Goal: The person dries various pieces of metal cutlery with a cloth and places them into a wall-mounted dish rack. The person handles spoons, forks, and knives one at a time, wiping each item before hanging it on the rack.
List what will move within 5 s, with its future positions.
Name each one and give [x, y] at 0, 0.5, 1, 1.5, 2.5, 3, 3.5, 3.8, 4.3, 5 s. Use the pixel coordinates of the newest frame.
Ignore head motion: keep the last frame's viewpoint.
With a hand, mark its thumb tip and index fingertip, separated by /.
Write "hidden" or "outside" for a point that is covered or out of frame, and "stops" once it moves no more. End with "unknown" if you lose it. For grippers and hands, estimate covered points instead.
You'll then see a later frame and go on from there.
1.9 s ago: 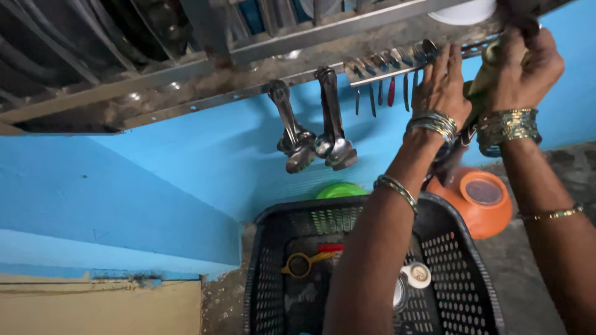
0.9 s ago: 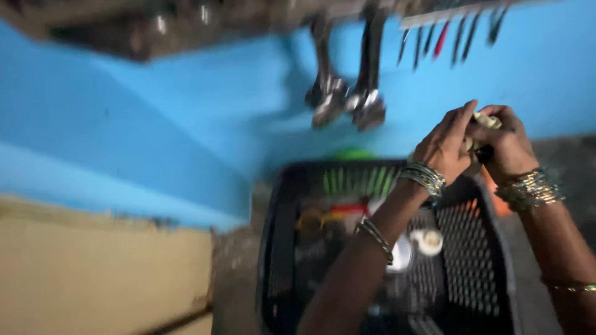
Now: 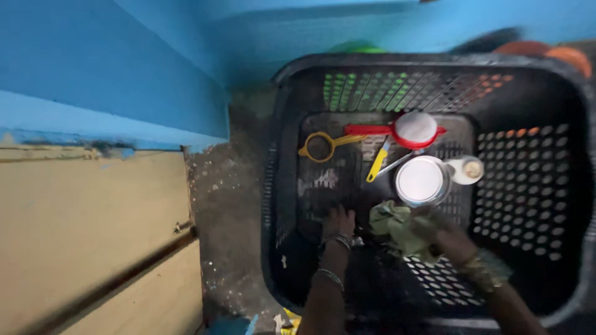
pale green and brown cloth: [402, 228] [384, 216] [393, 220] [454, 191] [559, 131] [549, 139] [508, 153] [511, 166] [499, 184] [503, 177]
small bunch of steel spoons: [357, 240] [357, 231] [357, 236] [385, 220] [551, 127] [566, 87] [536, 116] [541, 109] [574, 101] [585, 75]
left hand: [349, 219]/[348, 213] [347, 214]/[348, 208] [349, 208]/[347, 206] [427, 159]/[418, 153] [516, 126]/[528, 134] [513, 113]/[514, 112] [510, 133]/[509, 149] [536, 117]/[476, 97] [497, 145]/[482, 143] outside/[594, 22]
right hand: [411, 223]/[408, 216] [380, 202]/[381, 193] [401, 200]/[399, 185] [489, 173]/[469, 157] outside [581, 101]/[552, 104] [531, 116]/[520, 131] [544, 115]/[529, 117] [585, 103]/[567, 109] [562, 102]/[536, 90]

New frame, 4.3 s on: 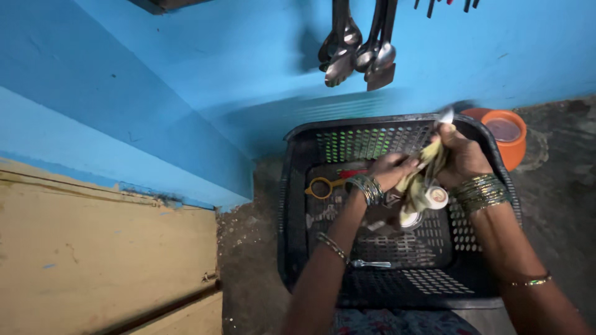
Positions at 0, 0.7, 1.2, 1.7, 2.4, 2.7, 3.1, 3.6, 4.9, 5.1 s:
pale green and brown cloth: [417, 181] [417, 176] [410, 170] [407, 187] [395, 186] [419, 174] [407, 170] [416, 193] [417, 148] [399, 178]
small bunch of steel spoons: [441, 128] [428, 112] hidden hidden [390, 125] hidden hidden hidden [414, 132] [405, 134]
left hand: [418, 161]/[415, 164] [440, 100]/[435, 89] [412, 98]/[423, 98] [389, 98]/[397, 98] [396, 122]/[389, 117] [390, 174]/[388, 164] [399, 156]/[393, 165] [417, 148]/[401, 135] [413, 145]/[403, 133] [405, 114]/[395, 132]
right hand: [445, 128]/[436, 132] [430, 128]/[417, 124] [420, 126]/[413, 113] [414, 154]/[406, 145] [411, 157]/[409, 151] [448, 134]/[441, 137] [417, 154]/[404, 139] [418, 151]/[411, 155] [419, 139]/[410, 138] [410, 146]/[403, 150]

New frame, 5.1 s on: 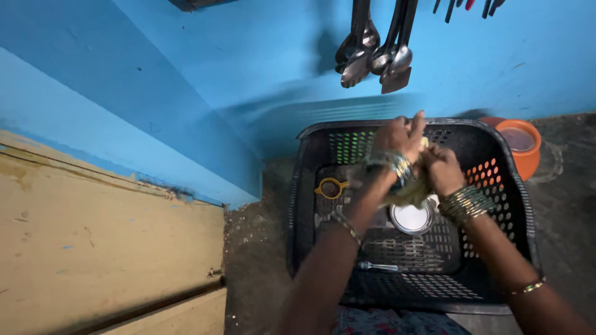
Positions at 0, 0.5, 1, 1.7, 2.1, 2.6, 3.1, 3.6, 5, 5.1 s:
pale green and brown cloth: [413, 181] [407, 200] [406, 211] [426, 167] [404, 195] [423, 166] [418, 159] [420, 186] [462, 147] [475, 141]
small bunch of steel spoons: [421, 137] [399, 140] [396, 157] hidden hidden [417, 143] [403, 132] [414, 136] [452, 130] [472, 103]
left hand: [422, 116]/[411, 134] [402, 108]/[390, 123] [382, 99]/[374, 115] [396, 161]/[392, 167] [415, 166]/[404, 181] [427, 156]/[419, 163] [403, 129]/[404, 130] [422, 126]/[415, 140] [474, 84]/[472, 90] [503, 70]/[497, 78]
right hand: [425, 150]/[418, 154] [409, 162]/[406, 167] [418, 182]/[413, 182] [447, 159]/[435, 148] [420, 171]/[412, 156] [435, 135]/[428, 128] [443, 144]/[424, 148] [429, 153]/[435, 141] [462, 111]/[459, 109] [487, 95]/[480, 97]

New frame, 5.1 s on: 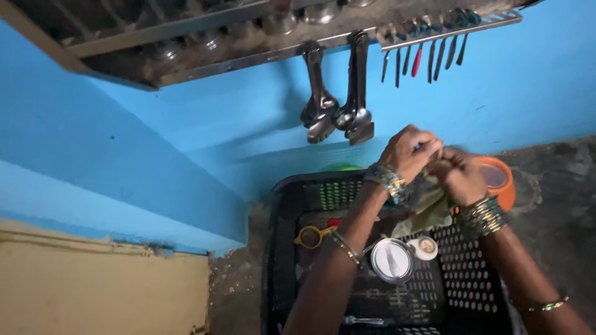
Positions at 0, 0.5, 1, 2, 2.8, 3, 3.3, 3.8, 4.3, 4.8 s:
pale green and brown cloth: [428, 207] [509, 109] [496, 101] [482, 137] [381, 297] [383, 284] [387, 279] [386, 279] [390, 266] [375, 267]
small bunch of steel spoons: [419, 172] [551, 16] outside hidden hidden hidden hidden hidden hidden hidden
small steel spoon: [363, 321] [363, 321] [363, 321] [363, 321] [363, 321] [363, 321] [354, 318] [351, 290] [346, 251] [352, 224]
left hand: [439, 144]/[436, 150] [489, 69]/[494, 28] [500, 58]/[497, 5] [485, 99]/[485, 55] [376, 327]/[374, 321] outside [384, 330]/[383, 328] [383, 325]/[377, 318] [369, 255]/[368, 255] [380, 240]/[373, 221]
right hand: [432, 164]/[427, 165] [565, 8]/[553, 15] outside [494, 65]/[503, 59] [388, 294]/[386, 278] [372, 305]/[368, 290] [369, 299]/[369, 288] [371, 291]/[374, 277] [411, 255]/[399, 251] [388, 252]/[382, 234]

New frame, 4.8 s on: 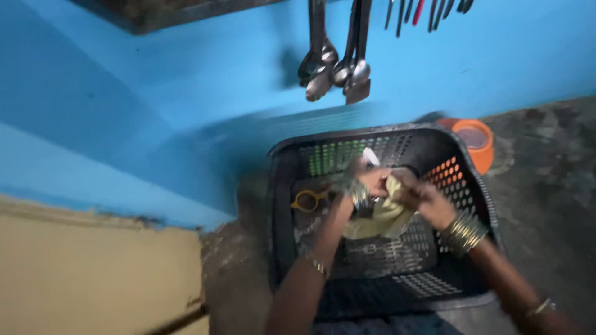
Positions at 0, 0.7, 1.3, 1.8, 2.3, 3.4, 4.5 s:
pale green and brown cloth: [386, 210] [423, 161] [421, 189] [404, 190] [398, 197] [435, 183] [478, 116]
small steel spoon: [372, 162] [412, 146] [408, 138] [410, 167] hidden [423, 108] [482, 53]
left hand: [390, 186]/[382, 168] [406, 153]/[408, 167] [410, 154]/[406, 158] [404, 119]/[412, 121] [398, 115]/[409, 121] [409, 95]/[403, 118] [499, 34]/[463, 45]
right hand: [400, 194]/[392, 179] [429, 133]/[425, 128] [409, 142]/[401, 147] [409, 143]/[400, 148] [411, 146]/[399, 148] [427, 115]/[419, 106] [495, 54]/[492, 53]

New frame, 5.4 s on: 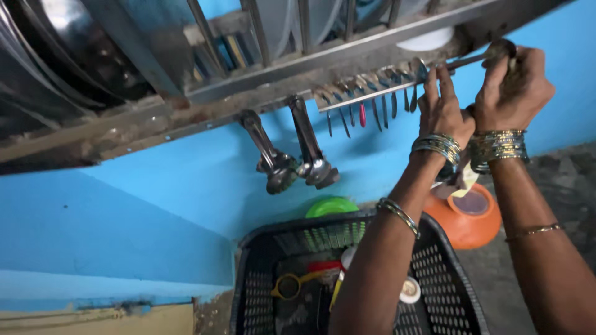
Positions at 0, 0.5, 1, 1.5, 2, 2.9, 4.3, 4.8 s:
pale green and brown cloth: [468, 172] [460, 166] [453, 163] [402, 245] outside outside outside [380, 322]
small steel spoon: [470, 60] [442, 62] hidden hidden hidden hidden hidden hidden
round steel bowl: [378, 312] [378, 312] [378, 312] [378, 312] [378, 312] [377, 310] outside outside
slim steel utensil: [338, 314] [338, 314] [338, 314] [338, 314] [338, 314] hidden hidden [367, 319]
left hand: [465, 113]/[437, 60] [457, 114]/[437, 61] [455, 138]/[440, 81] [413, 281]/[410, 242] outside [368, 311]/[365, 286] [371, 318]/[369, 296] [371, 333]/[368, 330]
right hand: [506, 60]/[505, 61] [447, 63]/[461, 73] [451, 107]/[466, 93] [415, 256]/[412, 251] outside [378, 309]/[375, 289] outside [365, 332]/[366, 314]

